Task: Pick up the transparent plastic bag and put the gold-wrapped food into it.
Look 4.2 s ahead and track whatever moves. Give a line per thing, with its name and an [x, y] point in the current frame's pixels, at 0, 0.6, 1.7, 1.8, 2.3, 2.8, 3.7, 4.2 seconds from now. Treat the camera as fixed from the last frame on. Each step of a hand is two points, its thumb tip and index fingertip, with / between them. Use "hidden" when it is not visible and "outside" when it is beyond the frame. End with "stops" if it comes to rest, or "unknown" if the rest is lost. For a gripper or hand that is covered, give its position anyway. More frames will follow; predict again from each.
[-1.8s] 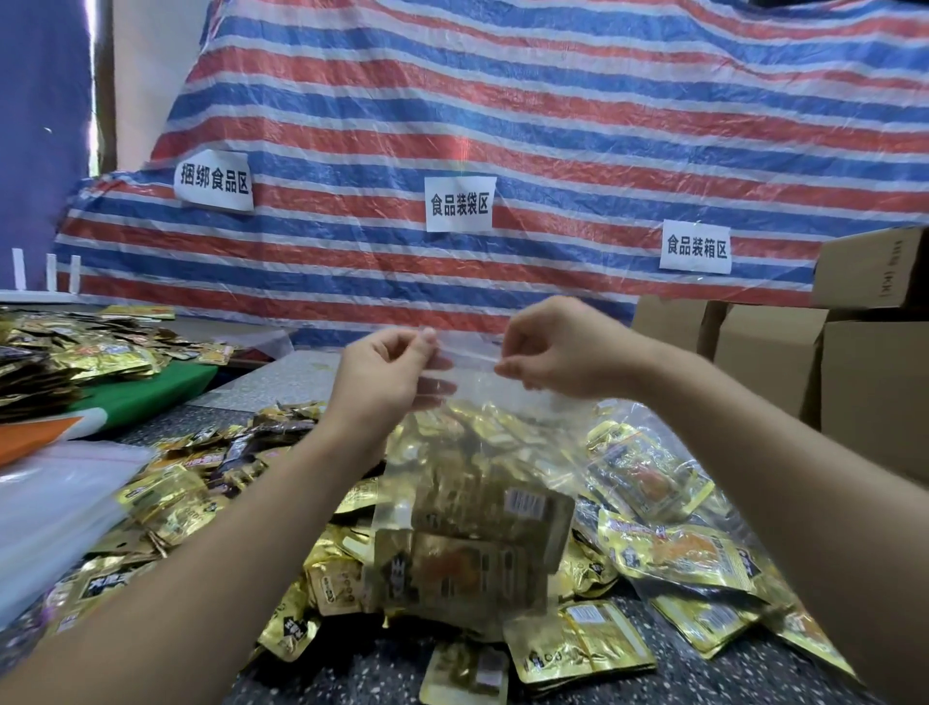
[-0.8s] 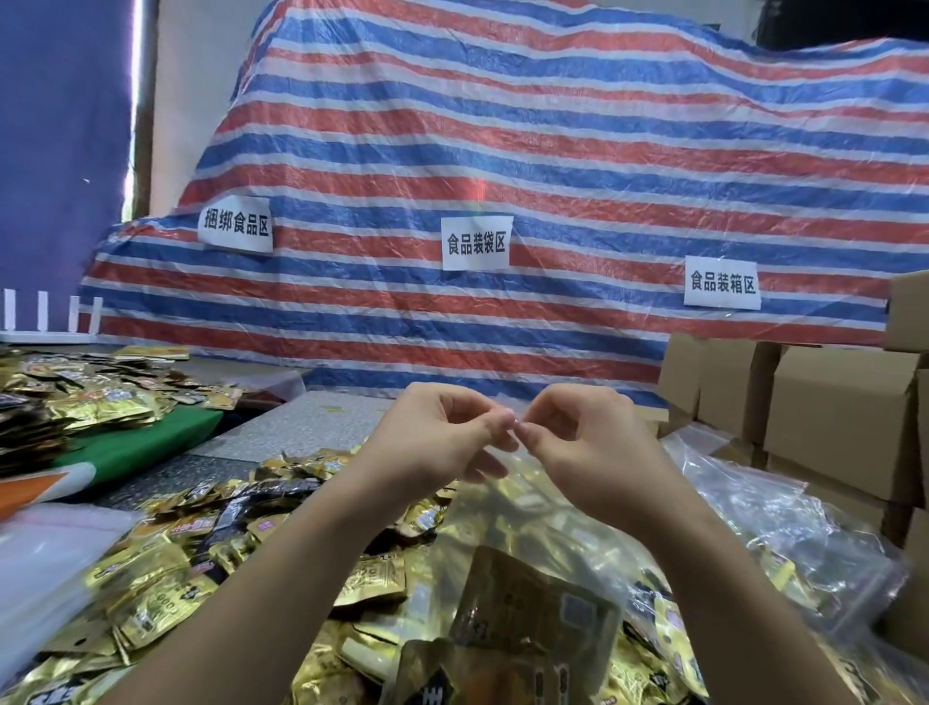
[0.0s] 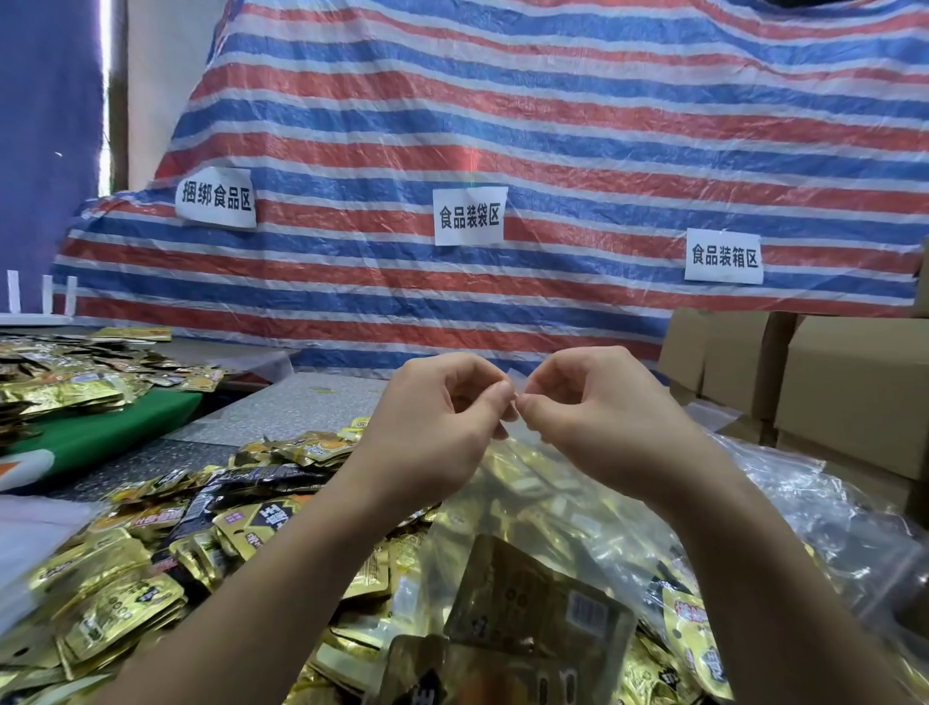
clear zip bag of gold snack packets: [530, 560] [519, 556] [529, 520] [529, 521] [518, 507] [524, 516] [509, 520] [490, 507]
left hand: [506, 385]/[517, 403] [496, 378]/[504, 404] [495, 312]/[522, 335] [497, 312]/[523, 339] [490, 316]/[511, 342] [500, 315]/[517, 338] [477, 313]/[498, 342] [455, 294]/[475, 326]
right hand: [508, 388]/[516, 412] [500, 386]/[505, 407] [497, 323]/[512, 358] [493, 327]/[512, 363] [484, 326]/[505, 364] [501, 324]/[511, 354] [478, 331]/[499, 370] [490, 338]/[509, 373]

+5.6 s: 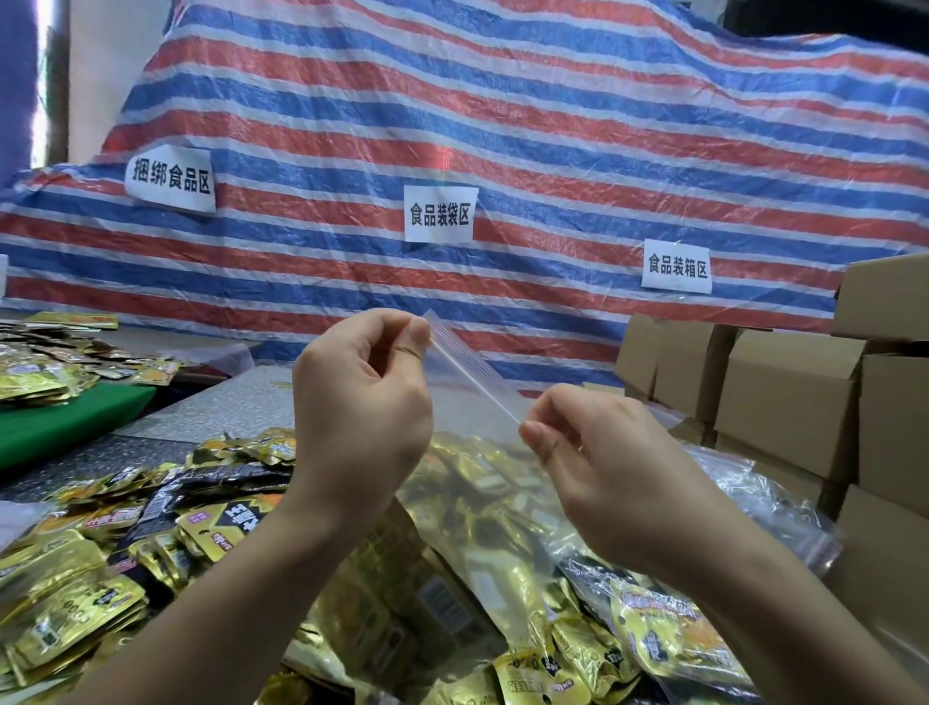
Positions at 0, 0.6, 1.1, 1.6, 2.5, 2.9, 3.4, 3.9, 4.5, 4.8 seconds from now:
clear zip bag of gold snack packets: [443, 509] [429, 501] [426, 494] [444, 494] [624, 440] [713, 536] [724, 511] [736, 567] [732, 577] [721, 579]
left hand: [422, 314]/[438, 340] [393, 295]/[414, 315] [388, 288]/[406, 305] [413, 297]/[430, 319] [457, 344]/[459, 344] [468, 344]/[474, 344] [480, 356]/[488, 362] [502, 372]/[508, 382] [500, 375]/[509, 389] [507, 380]/[514, 402]
right hand: [518, 420]/[537, 456] [543, 449]/[547, 477] [545, 441]/[559, 472] [534, 432]/[536, 449] [660, 317]/[657, 342] [800, 497]/[791, 501] [791, 441]/[777, 433] [684, 492]/[694, 476] [684, 462]/[697, 444] [684, 406]/[676, 413]

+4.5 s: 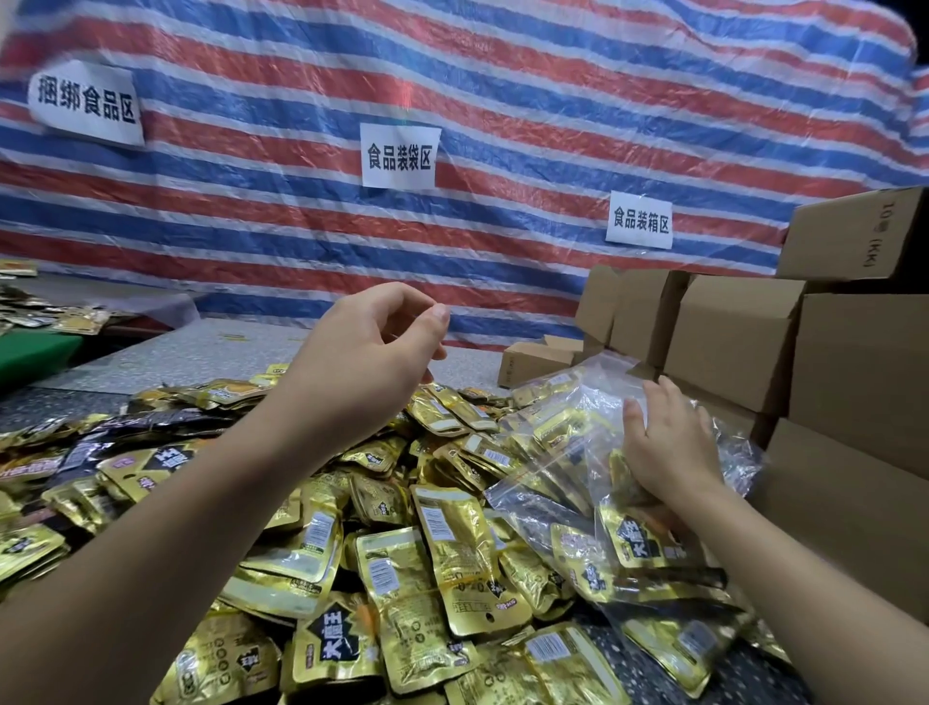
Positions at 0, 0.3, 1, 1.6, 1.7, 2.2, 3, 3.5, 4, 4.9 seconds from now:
clear zip bag with red seal line: hidden hidden hidden hidden hidden hidden outside outside [6, 442] [388, 493]
left hand: [442, 301]/[452, 317] [449, 307]/[458, 331] [425, 316]/[427, 342] outside outside outside outside outside [84, 304]/[105, 310] [425, 517]/[434, 511]
right hand: [632, 401]/[645, 384] [633, 344]/[626, 352] [446, 420]/[467, 468] [391, 450]/[419, 500] [392, 455]/[423, 504] [393, 457]/[426, 505] [400, 460]/[430, 504] [393, 466]/[426, 513] [397, 449]/[418, 508] [434, 473]/[435, 485]

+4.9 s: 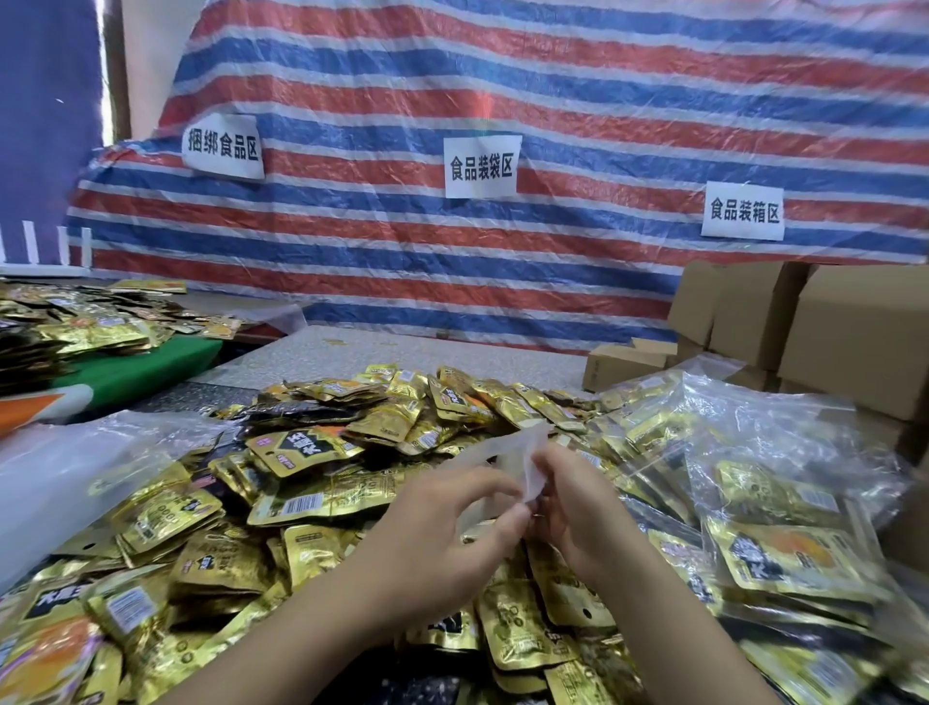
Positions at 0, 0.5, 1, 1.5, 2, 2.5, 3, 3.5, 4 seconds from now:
clear zip bag with red seal line: [486, 480] [438, 459] [461, 431] [504, 431] [500, 409] [489, 418] [552, 418] [475, 413] [476, 506]
left hand: [525, 502]/[531, 499] [479, 453]/[465, 498] [491, 440]/[469, 477] [473, 435]/[490, 465] [415, 402]/[417, 439] [425, 382]/[446, 405] [538, 504]/[513, 424] [371, 365]/[400, 409] [390, 376]/[425, 417]
right hand: [527, 466]/[529, 477] [466, 469]/[465, 503] [471, 459]/[468, 487] [464, 453]/[471, 490] [578, 419]/[578, 451] [537, 429]/[542, 467] [568, 408]/[566, 452] [604, 374]/[615, 348] [568, 391]/[508, 384]

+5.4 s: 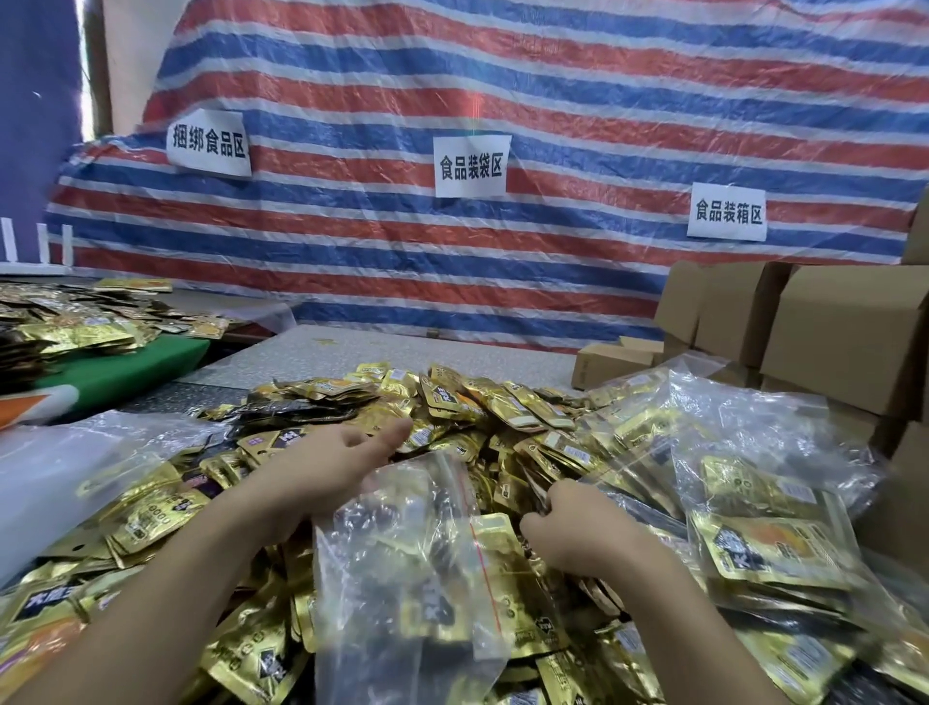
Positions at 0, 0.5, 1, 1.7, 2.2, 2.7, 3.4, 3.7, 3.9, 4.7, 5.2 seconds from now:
clear zip bag with red seal line: [406, 581] [404, 555] [456, 540] [465, 568] [429, 566] [439, 574] [472, 423] [464, 420] [440, 478] [429, 516] [426, 513]
snack packet bundle with black and red front: hidden [566, 460] [539, 405] [507, 420] [489, 486] [483, 527] [460, 478] [447, 531] [422, 563] [415, 590] [413, 590]
left hand: [412, 415]/[384, 477] [408, 437]/[401, 471] [415, 422]/[433, 438] [463, 478]/[464, 452] [424, 416]/[446, 452] [449, 428]/[459, 464] [432, 265]/[455, 311] [421, 216]/[441, 265] [398, 294]/[416, 332] [376, 379]/[402, 401] [390, 387]/[407, 399]
right hand: [531, 519]/[551, 529] [558, 445]/[559, 466] [545, 403]/[521, 393] [506, 417]/[487, 411] [482, 478]/[474, 484] [466, 507]/[474, 529] [520, 372]/[515, 370] [536, 289]/[532, 286] [562, 331]/[552, 346] [537, 481]/[546, 477] [589, 468]/[570, 454]

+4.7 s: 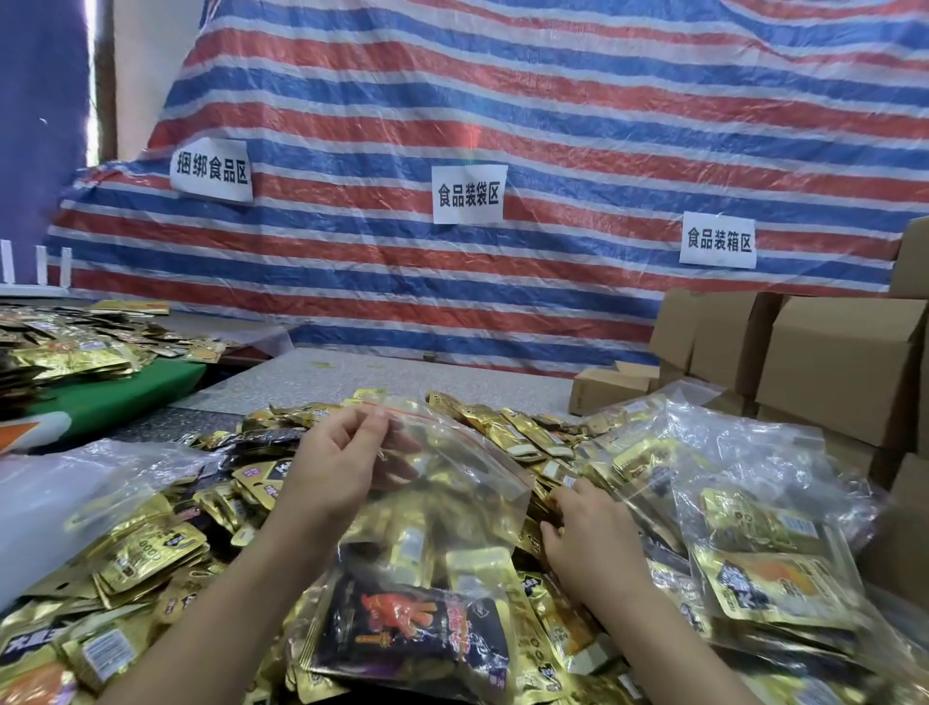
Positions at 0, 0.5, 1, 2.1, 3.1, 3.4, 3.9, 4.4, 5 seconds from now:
clear zip bag with red seal line: [428, 552] [425, 549] [425, 551] [425, 553] [429, 559] [429, 563] [427, 564] [429, 574] [457, 590]
snack packet bundle with black and red front: [414, 632] [411, 633] [411, 632] [412, 632] [412, 633] [411, 633] [411, 636] [413, 645] [434, 669]
gold snack packet bundle: hidden hidden hidden [560, 483] [549, 396] [535, 400] [487, 458] [488, 476] [519, 542]
left hand: [377, 411]/[402, 433] [390, 419]/[407, 431] [386, 417]/[404, 430] [386, 418]/[407, 429] [422, 433]/[427, 446] [421, 435]/[427, 447] [422, 430]/[442, 456] [416, 421]/[447, 446] [449, 448]/[468, 476]
right hand: [537, 513]/[546, 508] [589, 499]/[570, 485] [570, 487]/[558, 478] [566, 481]/[546, 459] [570, 387]/[530, 368] [538, 413]/[518, 389] [483, 467]/[470, 446] [485, 473]/[470, 464] [501, 530]/[499, 524]

